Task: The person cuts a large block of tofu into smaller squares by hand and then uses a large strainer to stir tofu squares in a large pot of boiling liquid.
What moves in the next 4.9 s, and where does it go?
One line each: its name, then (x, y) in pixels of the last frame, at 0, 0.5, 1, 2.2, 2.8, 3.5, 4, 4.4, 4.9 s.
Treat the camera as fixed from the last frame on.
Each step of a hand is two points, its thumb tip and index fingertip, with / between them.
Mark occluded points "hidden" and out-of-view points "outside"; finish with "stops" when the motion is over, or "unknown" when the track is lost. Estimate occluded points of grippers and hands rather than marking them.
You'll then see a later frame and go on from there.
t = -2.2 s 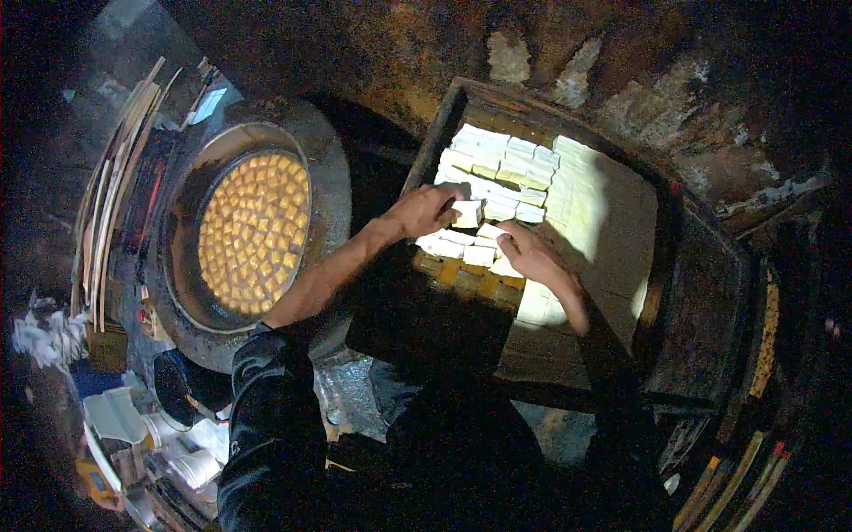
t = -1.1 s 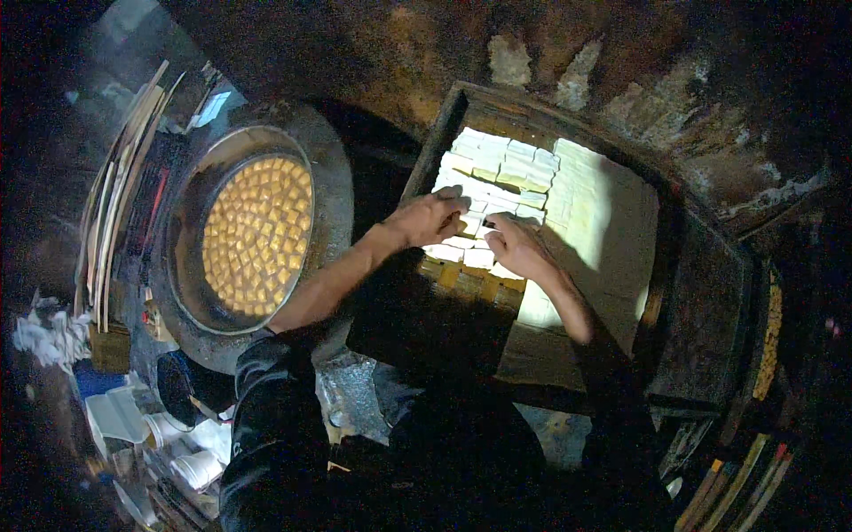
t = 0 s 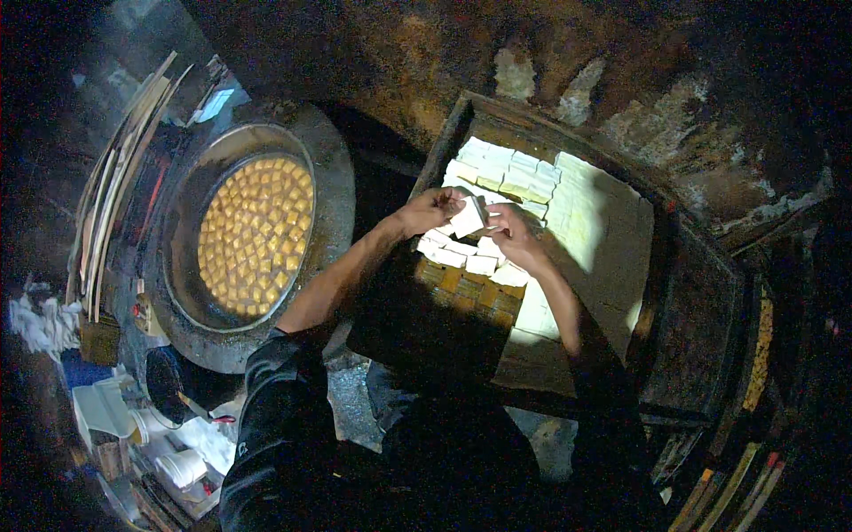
white tofu square: hidden hidden hidden (510, 231) (521, 240) (529, 246) (525, 248) (526, 254) (518, 262)
left hand: (469, 206)/(470, 207) (469, 210)/(473, 202) (468, 232)/(472, 209) (489, 244)/(490, 224) (496, 245)/(510, 226) (504, 282)/(516, 249) (496, 280)/(511, 255) (495, 281)/(511, 256) (489, 276)/(506, 237)
right hand: (490, 233)/(489, 210) (463, 232)/(473, 213) (480, 245)/(476, 221) (508, 230)/(512, 220) (524, 247)/(520, 226) (537, 247)/(533, 229) (536, 253)/(533, 243) (533, 261)/(532, 245) (516, 258)/(516, 247)

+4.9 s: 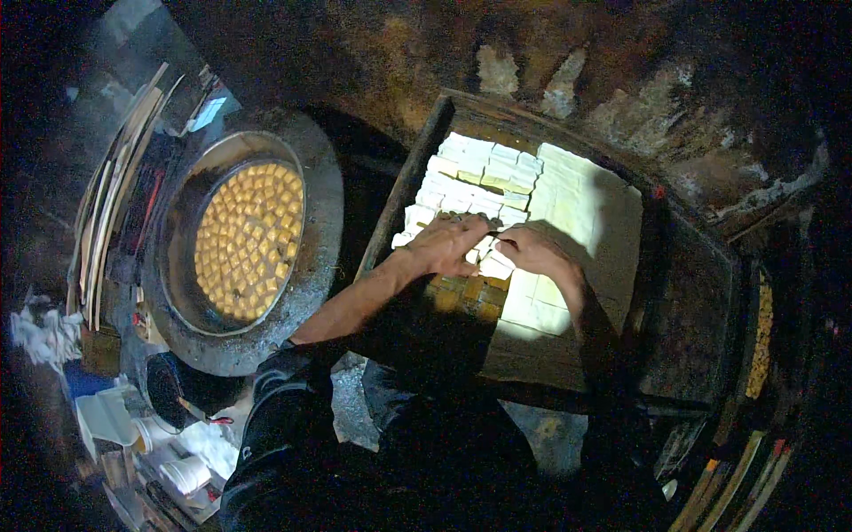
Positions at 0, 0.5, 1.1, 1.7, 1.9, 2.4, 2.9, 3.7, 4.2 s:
left hand: (472, 268)/(487, 229) (464, 247)/(467, 215) (420, 219)/(429, 201) (421, 214)/(430, 209) (420, 216)/(428, 216) (424, 226)/(428, 214) (425, 213)/(432, 202) (428, 225)/(437, 209) (337, 313)/(339, 287)
right hand: (499, 250)/(500, 239) (492, 276)/(499, 228) (452, 235)/(455, 210) (452, 236)/(455, 214) (455, 237)/(456, 215) (453, 240)/(456, 218) (460, 241)/(462, 222) (469, 245)/(470, 224) (507, 291)/(508, 260)

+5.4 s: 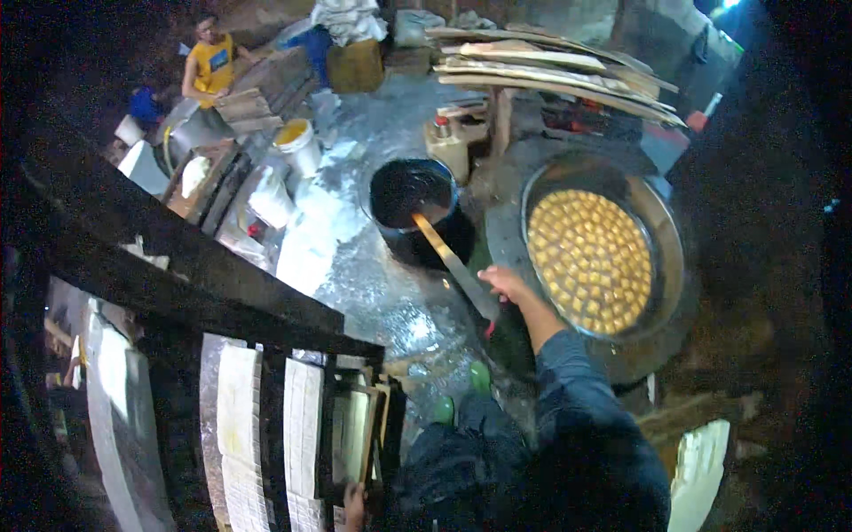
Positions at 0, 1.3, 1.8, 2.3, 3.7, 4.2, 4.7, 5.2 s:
long-handled wire strainer: (434, 239) (645, 257) (634, 260) (671, 283) (658, 272) (673, 254) (645, 267) (680, 266)
left hand: (361, 485)/(361, 486) (374, 437)/(370, 437) (391, 387)/(394, 391) (373, 410)/(373, 410) (374, 408)/(375, 408) (378, 403)/(378, 399) (388, 414)/(390, 414) (387, 384)/(386, 383)
right hand: (478, 276)/(481, 280) (624, 306)/(630, 304) (636, 376)/(646, 366) (649, 343)/(652, 339) (654, 320)/(656, 310) (663, 299)/(667, 296) (658, 350)/(662, 342) (676, 325)/(678, 323)

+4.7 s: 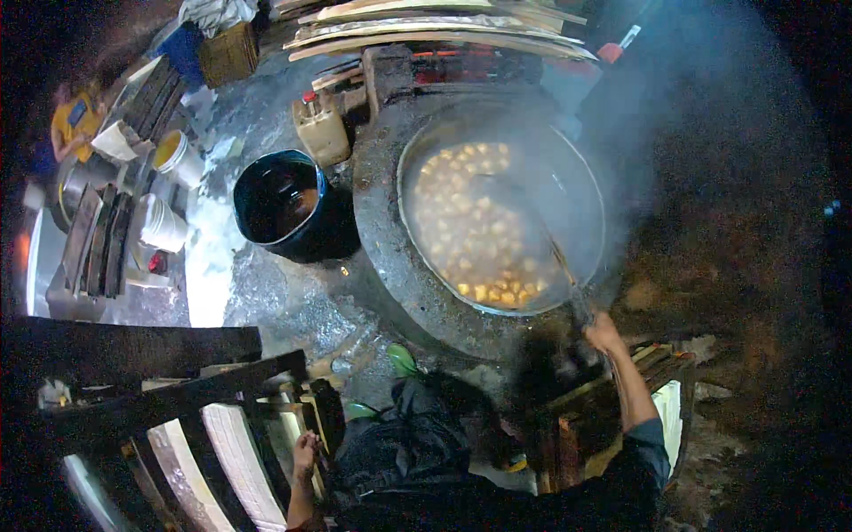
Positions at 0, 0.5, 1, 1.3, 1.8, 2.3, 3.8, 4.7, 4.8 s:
long-handled wire strainer: (551, 243) (598, 230) (562, 273) (534, 281) (534, 240) (544, 242) (553, 207) (591, 243) (580, 268)
left hand: (311, 435)/(312, 435) (296, 411)/(297, 408) (310, 450)/(313, 449) (309, 453)/(310, 451) (301, 452)/(304, 450) (307, 428)/(308, 423) (317, 440)/(318, 441) (308, 433)/(309, 429) (309, 429)/(310, 426)
right hand: (582, 327)/(586, 315) (602, 290)/(604, 287) (567, 320)/(566, 325) (537, 317)/(534, 320) (517, 292)/(519, 295) (559, 351)/(568, 333) (550, 284)/(552, 281) (582, 307)/(590, 301) (574, 319)/(577, 318)

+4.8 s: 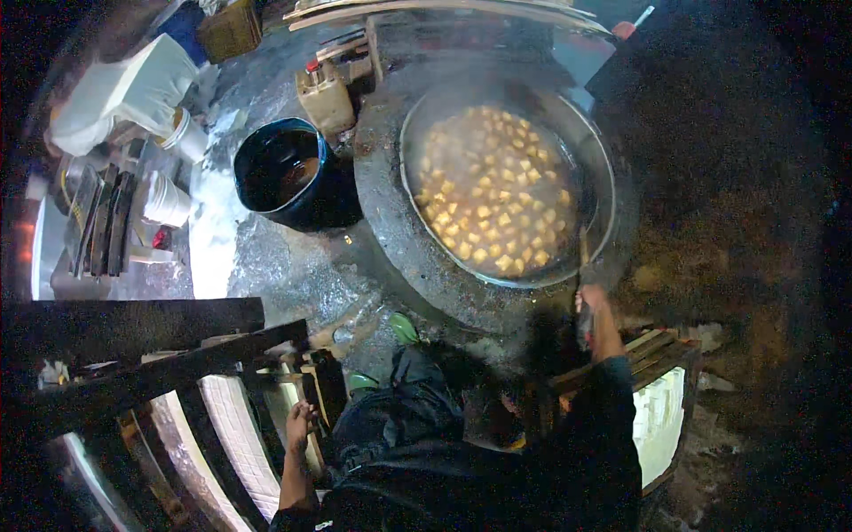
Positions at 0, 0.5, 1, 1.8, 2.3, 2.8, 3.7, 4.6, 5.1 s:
long-handled wire strainer: (583, 239) (517, 245) (543, 202) (522, 198) (499, 216) (484, 218) (487, 187) (489, 226) (506, 215)
left hand: (305, 403)/(307, 400) (309, 398)/(311, 395) (305, 418)/(306, 415) (315, 402)/(316, 398) (305, 395)/(308, 392) (314, 412)/(315, 410) (316, 428)/(320, 426) (315, 412)/(319, 413) (299, 379)/(300, 376)
right hand: (576, 291)/(579, 291) (522, 279)/(517, 280) (519, 243)/(516, 247) (543, 311)/(544, 296) (493, 269)/(488, 272) (481, 303)/(478, 302) (478, 254)/(473, 259) (498, 318)/(490, 318) (499, 284)/(495, 287)

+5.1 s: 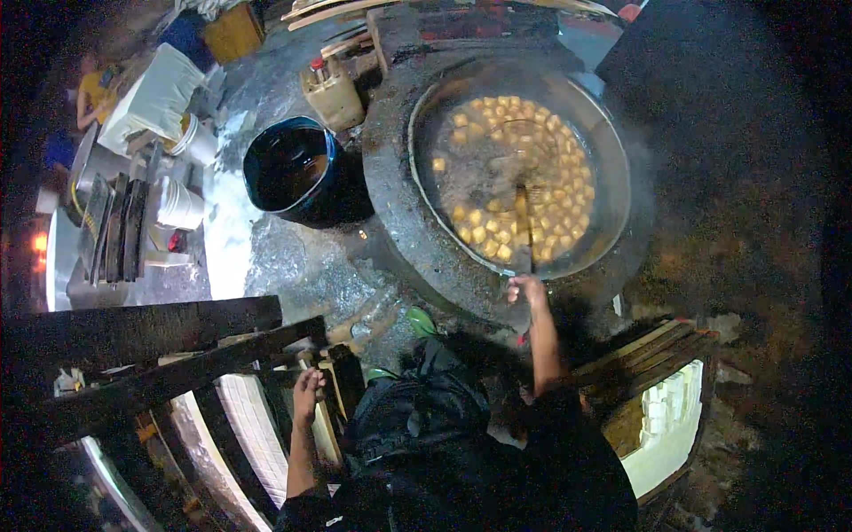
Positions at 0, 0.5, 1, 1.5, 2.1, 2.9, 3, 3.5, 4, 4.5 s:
long-handled wire strainer: (522, 205) (541, 225) (525, 223) (499, 231) (501, 200) (545, 188) (547, 186) (520, 168) (494, 183) (499, 204)
left hand: (314, 375)/(316, 372) (327, 399)/(330, 401) (320, 377)/(322, 373) (326, 387)/(328, 388) (329, 383)/(331, 381) (325, 392)/(327, 393) (323, 388)/(325, 388) (319, 389)/(321, 387) (330, 400)/(333, 397) (330, 380)/(332, 381)
right hand: (516, 276)/(512, 280) (534, 311)/(524, 308) (514, 294)/(506, 295) (493, 296)/(488, 299) (492, 274)/(483, 276) (533, 223)/(525, 223) (532, 214)/(525, 217) (503, 205)/(498, 208) (483, 260)/(476, 263) (485, 265)/(478, 269)

